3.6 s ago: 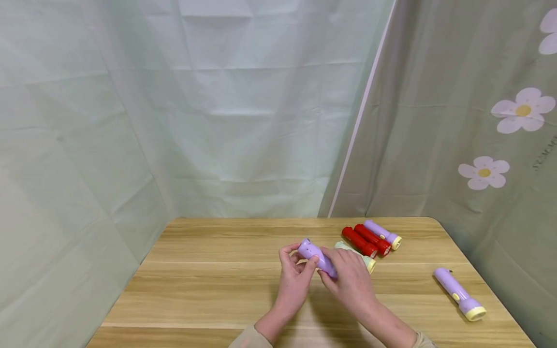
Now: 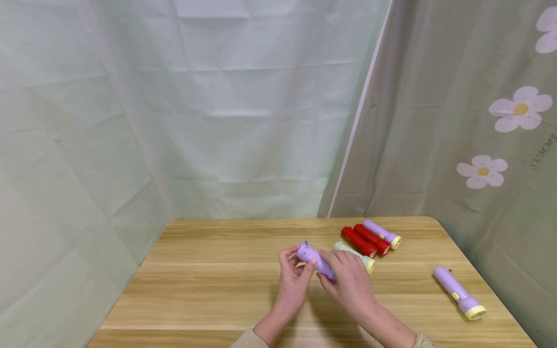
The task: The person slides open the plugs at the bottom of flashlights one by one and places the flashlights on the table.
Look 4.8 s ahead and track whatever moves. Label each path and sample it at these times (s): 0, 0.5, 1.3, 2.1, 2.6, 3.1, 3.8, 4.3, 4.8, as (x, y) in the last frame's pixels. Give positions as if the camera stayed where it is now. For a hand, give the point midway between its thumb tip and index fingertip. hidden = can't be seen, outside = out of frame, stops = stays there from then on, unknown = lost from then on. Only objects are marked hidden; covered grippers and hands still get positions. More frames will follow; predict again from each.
purple flashlight: (326, 269) (326, 269) (326, 270) (325, 271) (325, 271) (325, 271) (327, 272) (334, 271) (347, 273)
left hand: (298, 255) (298, 255) (298, 255) (299, 256) (298, 256) (298, 256) (300, 256) (309, 256) (320, 258)
right hand: (311, 264) (311, 265) (311, 266) (310, 267) (309, 268) (309, 268) (311, 267) (319, 267) (331, 269)

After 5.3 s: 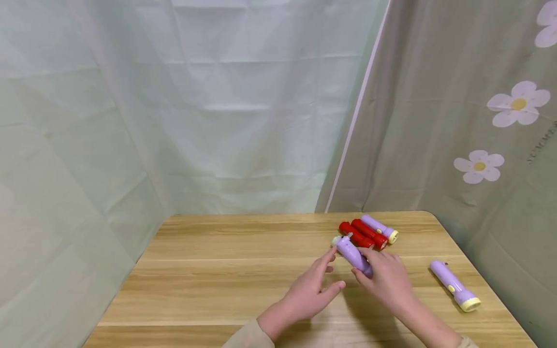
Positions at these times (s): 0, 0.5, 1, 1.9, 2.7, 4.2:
purple flashlight: (363, 265) (385, 263) (410, 273) (425, 289) (428, 289) hidden
left hand: (331, 265) (341, 291) (344, 302) (346, 306) unknown
right hand: (347, 263) (370, 261) (396, 272) (415, 292) (418, 291) (381, 257)

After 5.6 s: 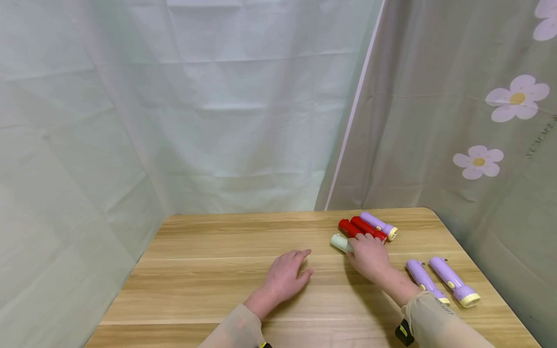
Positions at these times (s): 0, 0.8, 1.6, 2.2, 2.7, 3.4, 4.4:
pale green flashlight: (350, 248) (346, 259) (346, 260) (345, 261) (344, 261) (341, 255) (339, 252)
right hand: (342, 252) (337, 262) (341, 267) (338, 269) (339, 268) (332, 257) (327, 253)

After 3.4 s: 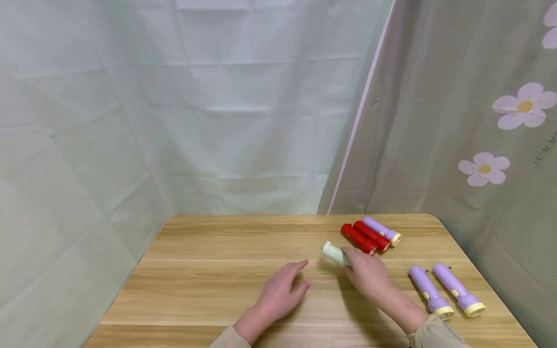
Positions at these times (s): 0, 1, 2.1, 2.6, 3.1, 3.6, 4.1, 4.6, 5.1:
pale green flashlight: (344, 260) (342, 257) (331, 261) (328, 260) stops
left hand: (299, 272) (294, 262) (301, 247) stops
right hand: (334, 261) (329, 257) (316, 257) (313, 257) stops

